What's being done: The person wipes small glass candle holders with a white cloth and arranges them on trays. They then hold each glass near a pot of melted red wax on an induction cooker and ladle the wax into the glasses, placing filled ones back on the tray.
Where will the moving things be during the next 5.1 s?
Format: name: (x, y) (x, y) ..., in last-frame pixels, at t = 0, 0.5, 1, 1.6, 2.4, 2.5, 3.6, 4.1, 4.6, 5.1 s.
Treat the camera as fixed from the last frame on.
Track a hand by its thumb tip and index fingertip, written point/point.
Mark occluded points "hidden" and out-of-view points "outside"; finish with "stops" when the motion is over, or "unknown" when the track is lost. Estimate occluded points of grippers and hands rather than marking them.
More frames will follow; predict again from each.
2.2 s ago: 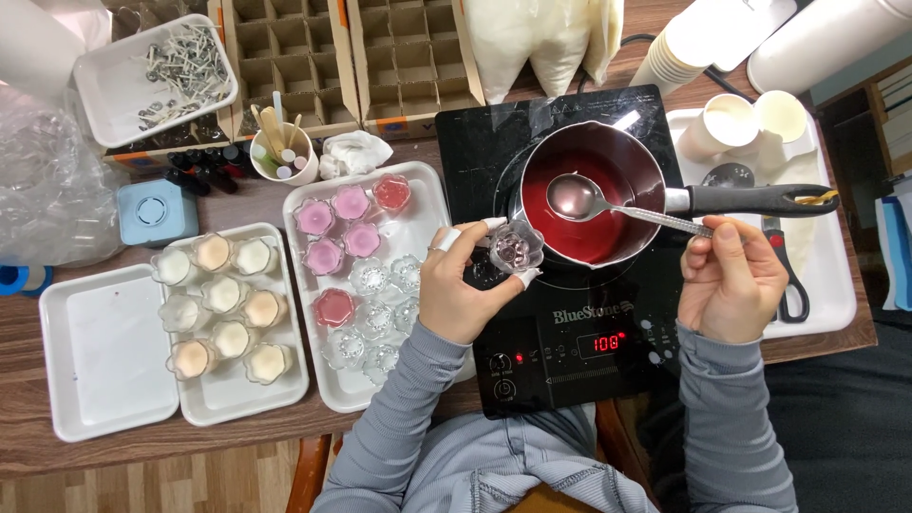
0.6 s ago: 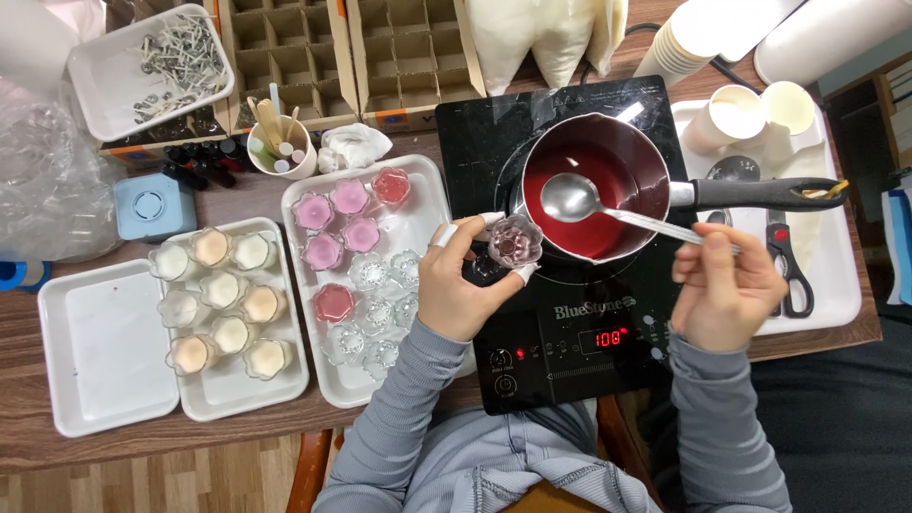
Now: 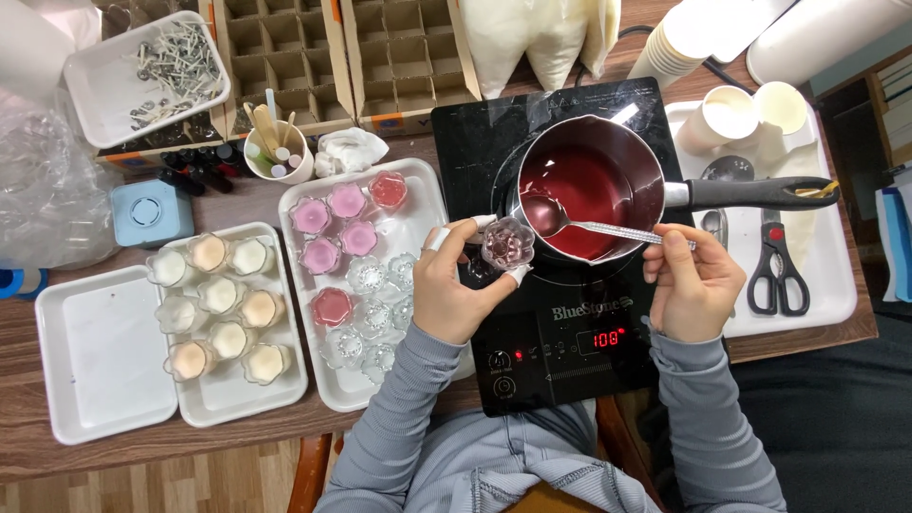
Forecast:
metal spoon: (581, 225) (599, 211) (603, 209) (584, 242) (606, 221) (610, 215) (597, 209) (612, 205) (588, 231) (567, 254)
right hand: (674, 234)/(663, 227) (705, 228)/(694, 221) (716, 228)/(703, 221) (697, 254)/(682, 252) (725, 241)/(707, 240) (722, 236)/(707, 235) (703, 228)/(691, 222) (724, 227)/(712, 220) (706, 242)/(689, 240) (673, 287)/(670, 282)

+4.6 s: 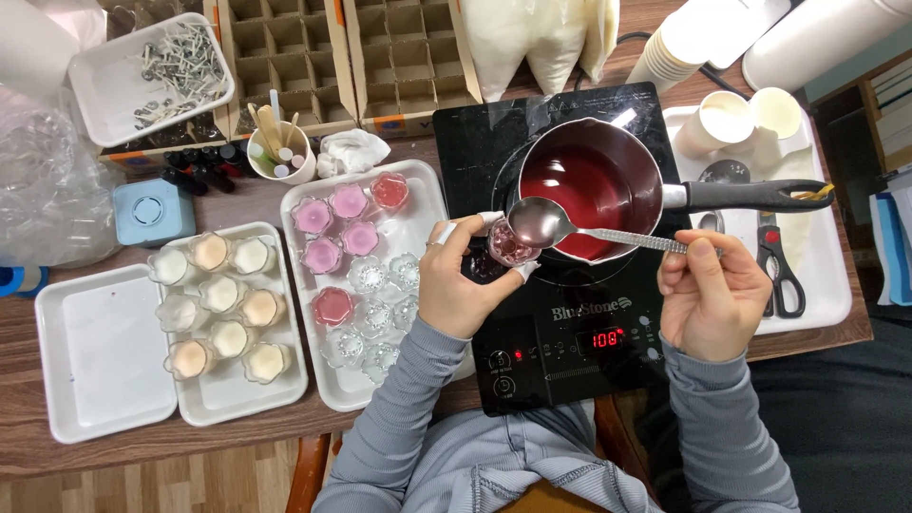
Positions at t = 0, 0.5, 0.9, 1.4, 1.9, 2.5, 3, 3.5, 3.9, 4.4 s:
metal spoon: (587, 232) (568, 254) (613, 217) (591, 221) (587, 218) (602, 209) (585, 232) (571, 254) (615, 213) (588, 221)
right hand: (703, 243)/(687, 241) (672, 287)/(669, 281) (731, 242)/(711, 239) (674, 233)/(668, 226) (683, 233)/(673, 226) (706, 229)/(693, 221) (699, 245)/(684, 237) (676, 285)/(675, 280) (730, 239)/(715, 230) (671, 234)/(664, 228)

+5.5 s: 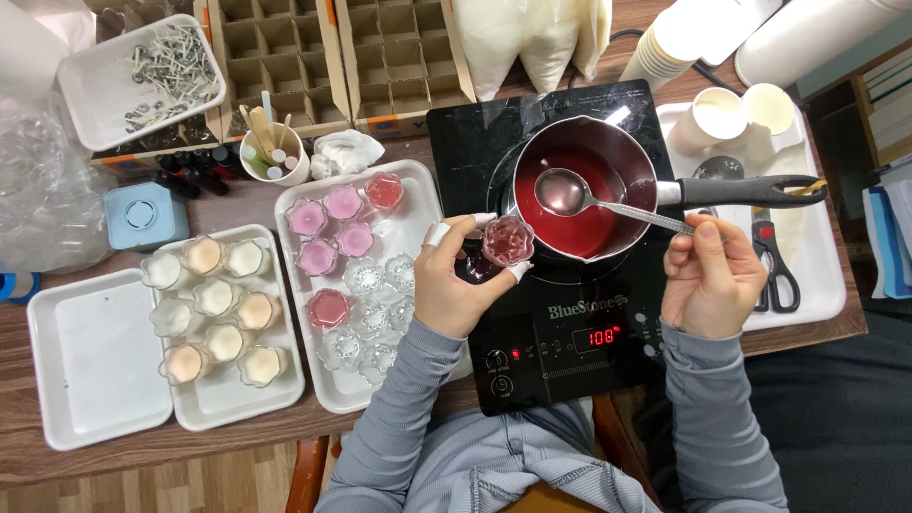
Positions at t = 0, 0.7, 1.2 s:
metal spoon: (604, 204) (576, 237) (578, 234)
right hand: (709, 225)/(698, 219) (686, 250)/(675, 240) (693, 245)/(676, 242)

